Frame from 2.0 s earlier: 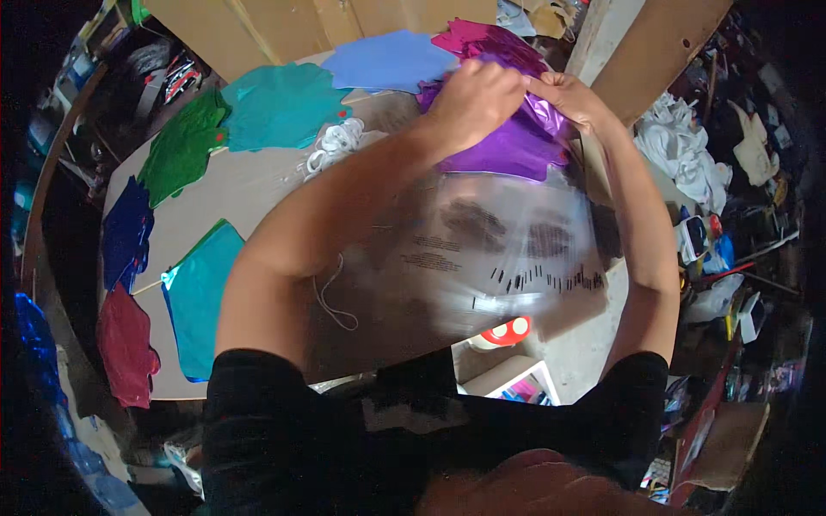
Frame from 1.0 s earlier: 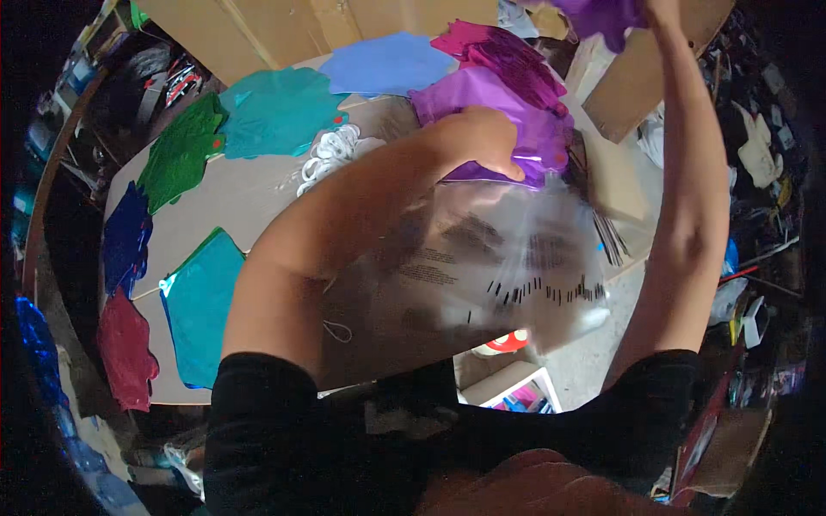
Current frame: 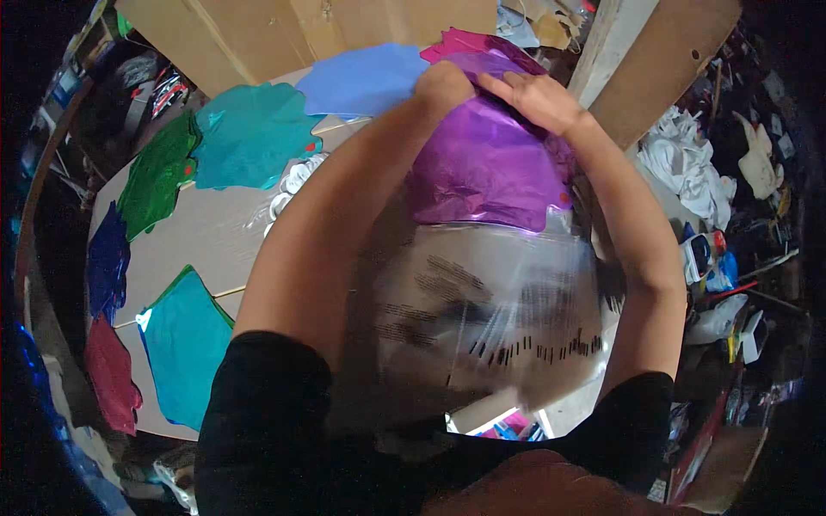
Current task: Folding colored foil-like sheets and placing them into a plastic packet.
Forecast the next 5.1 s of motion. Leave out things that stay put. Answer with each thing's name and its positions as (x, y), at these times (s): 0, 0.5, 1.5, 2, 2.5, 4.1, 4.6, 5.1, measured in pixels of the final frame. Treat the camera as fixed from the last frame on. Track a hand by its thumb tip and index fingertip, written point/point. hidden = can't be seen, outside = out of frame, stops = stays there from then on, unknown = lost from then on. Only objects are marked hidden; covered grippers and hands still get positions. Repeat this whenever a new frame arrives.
purple foil sheet: (497, 70) (494, 64) (494, 67) (485, 62) (507, 63) outside (410, 62) (365, 56)
magenta foil sheet: (475, 44) (457, 40) (459, 49) (464, 84) (503, 116) (565, 6) hidden hidden
light blue foil sheet: (364, 80) (364, 80) (364, 80) (364, 80) (364, 80) (364, 80) (321, 84) (340, 97)
left hand: (463, 84)/(461, 84) (443, 80)/(436, 84) (439, 61)/(437, 70) (435, 47)/(431, 55) (473, 104)/(469, 101) (468, 119)/(482, 106) (310, 122)/(318, 101) (314, 97)/(317, 97)
right hand: (510, 93)/(486, 76) (493, 84)/(484, 75) (498, 91)/(488, 82) (472, 98)/(489, 97) (496, 79)/(508, 89) outside (355, 82)/(342, 72) (353, 85)/(349, 82)

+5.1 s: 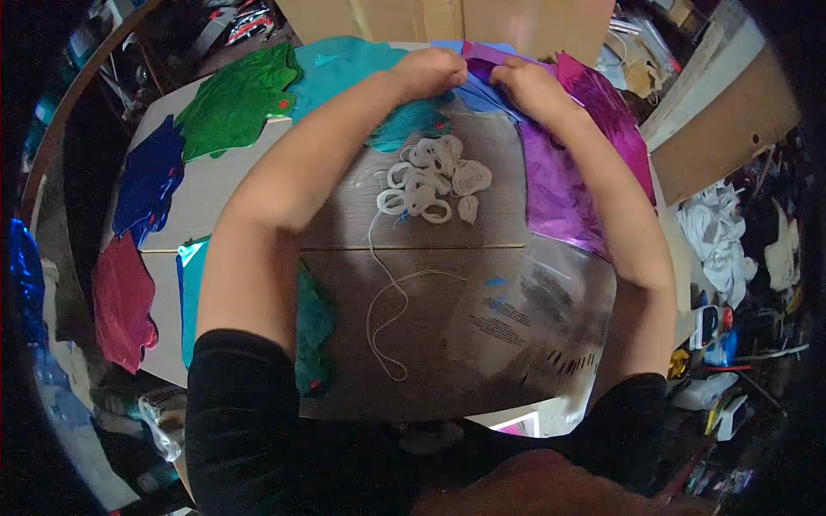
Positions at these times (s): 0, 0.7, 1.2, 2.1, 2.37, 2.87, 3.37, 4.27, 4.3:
purple foil sheet: (516, 64) (517, 67) (526, 68) (522, 22) (515, 42) (490, 105) (437, 232) (203, 284) (196, 282)
magenta foil sheet: hidden (530, 119) (534, 120) hidden hidden hidden hidden (247, 360) (242, 357)
light blue foil sheet: (480, 90) (482, 95) (492, 99) (501, 68) (639, 22) (609, 45) (533, 73) (250, 258) (237, 252)
left hand: (455, 80)/(456, 80) (459, 77)/(472, 71) (476, 82)/(489, 73) (476, 103)/(471, 101) (484, 101)/(480, 98) (493, 21)/(499, 71) (407, 201)/(415, 179) (137, 232)/(145, 214) (134, 232)/(141, 219)
right hand: (497, 86)/(492, 81) (483, 85)/(500, 92) (484, 85)/(506, 91) (540, 36)/(546, 39) (670, 3)/(680, 8) (624, 25)/outside (449, 324)/(436, 292) (254, 291)/(254, 273) (239, 293)/(239, 278)

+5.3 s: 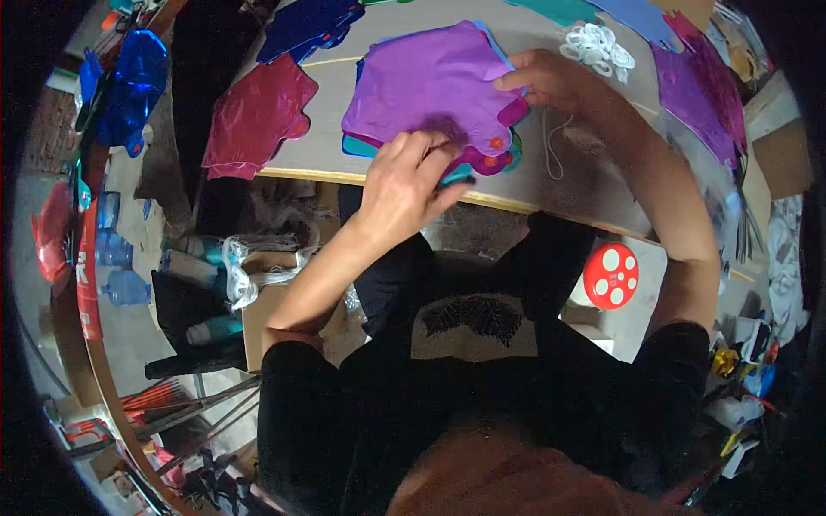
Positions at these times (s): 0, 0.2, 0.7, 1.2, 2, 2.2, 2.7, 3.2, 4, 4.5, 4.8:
purple foil sheet: (426, 88) (426, 87) (435, 79) (439, 83) (442, 113) (420, 116) (435, 102) (428, 110) (407, 110) (398, 112) (400, 113)
magenta foil sheet: (488, 160) (488, 160) (490, 158) (492, 159) (365, 124) (356, 154) hidden hidden hidden hidden hidden
light blue foil sheet: (496, 46) (493, 48) (501, 44) (512, 66) hidden hidden hidden (493, 74) hidden hidden hidden
teal-topped stack of foil sheets: (361, 146) (361, 146) (361, 146) (363, 138) (349, 124) (341, 137) (341, 112) (339, 114) (337, 131) (338, 140) (341, 144)
left hand: (459, 188)/(453, 153) (464, 194)/(459, 159) (465, 171)/(466, 141) (468, 166)/(470, 151) (398, 184)/(400, 165) (380, 217)/(365, 207) (375, 172)/(395, 182) (381, 187)/(381, 190) (420, 222)/(426, 211) (410, 217)/(415, 210) (401, 214)/(408, 203)
right hand: (503, 93)/(487, 81) (505, 97)/(488, 83) (502, 93)/(501, 84) (528, 161)/(504, 132) (442, 220)/(436, 204) (436, 231)/(427, 195) (452, 205)/(437, 173) (424, 210)/(384, 169) (419, 216)/(383, 196) (432, 216)/(375, 182) (445, 206)/(399, 166)

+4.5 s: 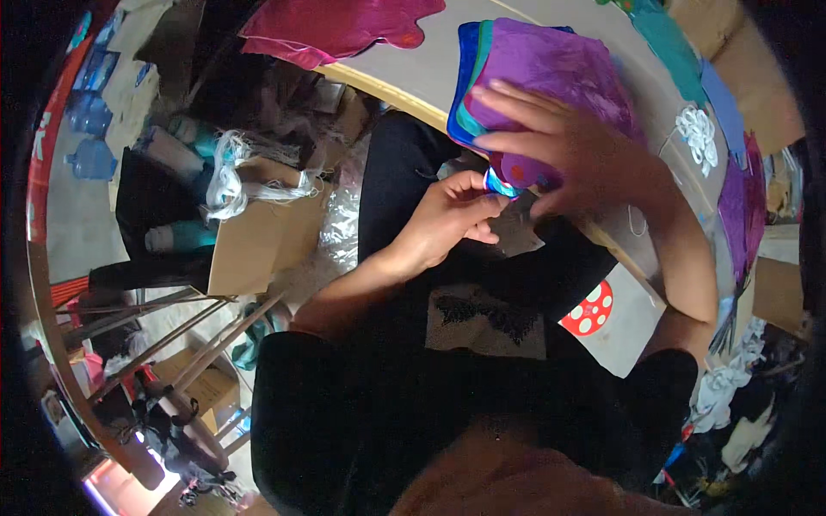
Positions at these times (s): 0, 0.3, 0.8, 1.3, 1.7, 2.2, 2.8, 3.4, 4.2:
purple foil sheet: (549, 90) (545, 90) (538, 91) (518, 81) (523, 82) (531, 105) (532, 112) (530, 116) (526, 109)
teal-topped stack of foil sheets: (470, 77) (465, 83) (462, 85) (492, 96) (511, 105) (530, 114) (533, 118) (531, 120) (535, 114)
left hand: (500, 198)/(503, 191) (491, 190)/(497, 180) (493, 175)/(500, 178) (447, 187)/(455, 179) (425, 100)/(415, 72) (500, 96)/(486, 43) (525, 75)/(520, 29) (545, 73)/(545, 35) (431, 120)/(421, 112)
right hand: (535, 212)/(494, 147) (545, 207)/(516, 141) (530, 205)/(487, 148) (494, 194)/(475, 167) (514, 196)/(480, 134) (583, 97)/(591, 66) (588, 91)/(598, 62) (577, 79)/(586, 48) (604, 190)/(591, 163)

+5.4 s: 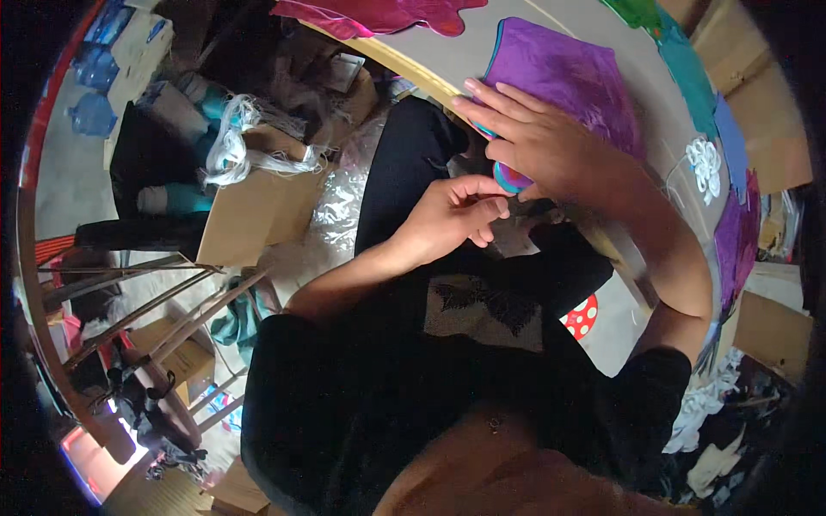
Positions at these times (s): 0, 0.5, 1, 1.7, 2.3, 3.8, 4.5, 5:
purple foil sheet: (561, 93) (557, 88) (551, 95) (552, 95) (568, 103) (572, 129) (558, 132) (562, 135)
teal-topped stack of foil sheets: (558, 98) (554, 94) (548, 100) (548, 100) (568, 108) (568, 123) (554, 120) (559, 118)
left hand: (500, 204)/(510, 197) (503, 186)/(510, 200) (498, 174)/(506, 180) (503, 169)/(508, 183) (551, 135)/(558, 112) (553, 140)/(552, 124) (486, 129)/(473, 101) (488, 128)/(494, 119)
right hand: (523, 186)/(508, 156) (511, 190)/(504, 153) (558, 169)/(539, 133) (550, 180)/(531, 139) (601, 76)/(598, 61) (582, 83)/(562, 58) (582, 111)/(572, 93) (599, 110)/(591, 92)

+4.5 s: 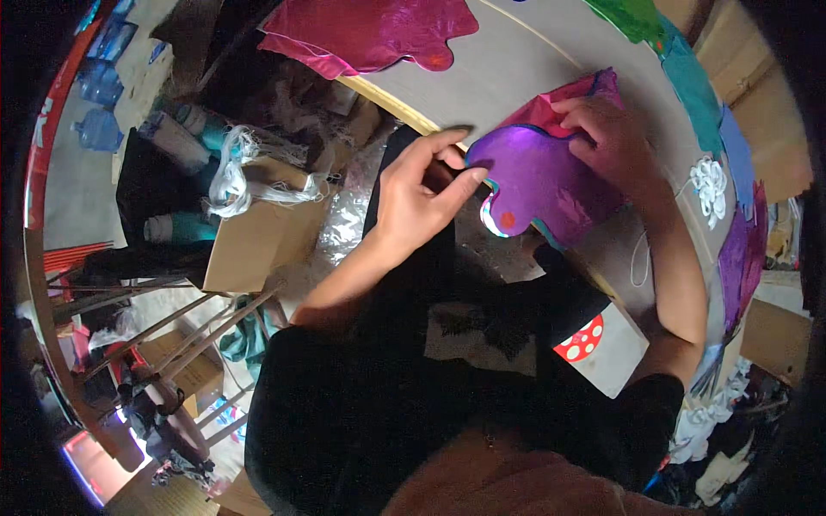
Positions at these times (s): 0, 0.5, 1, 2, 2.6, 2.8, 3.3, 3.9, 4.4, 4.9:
purple foil sheet: (552, 168) (557, 171) (556, 170) (573, 166) (568, 163) (569, 167) (560, 167) (580, 169) (577, 162) (590, 155)
teal-topped stack of foil sheets: (549, 155) (554, 152) (549, 153) (557, 153) (551, 156) (553, 156) (551, 148) (572, 144) (573, 137) (581, 134)
left hand: (477, 169)/(463, 141) (479, 168)/(484, 158) (471, 182)/(486, 168) (473, 180)/(482, 178) (502, 151)/(518, 145) (503, 153)/(514, 148) (505, 158)/(513, 146) (505, 165)/(528, 150) (511, 159)/(535, 146) (538, 165)/(555, 152)
right hand: (580, 141)/(569, 123) (597, 139)/(588, 121) (592, 150)/(581, 132) (551, 143)/(554, 103) (550, 141)/(554, 99) (547, 145)/(570, 87) (548, 148)/(574, 76) (561, 264)/(558, 224) (550, 252)/(547, 217) (577, 247)/(571, 216)

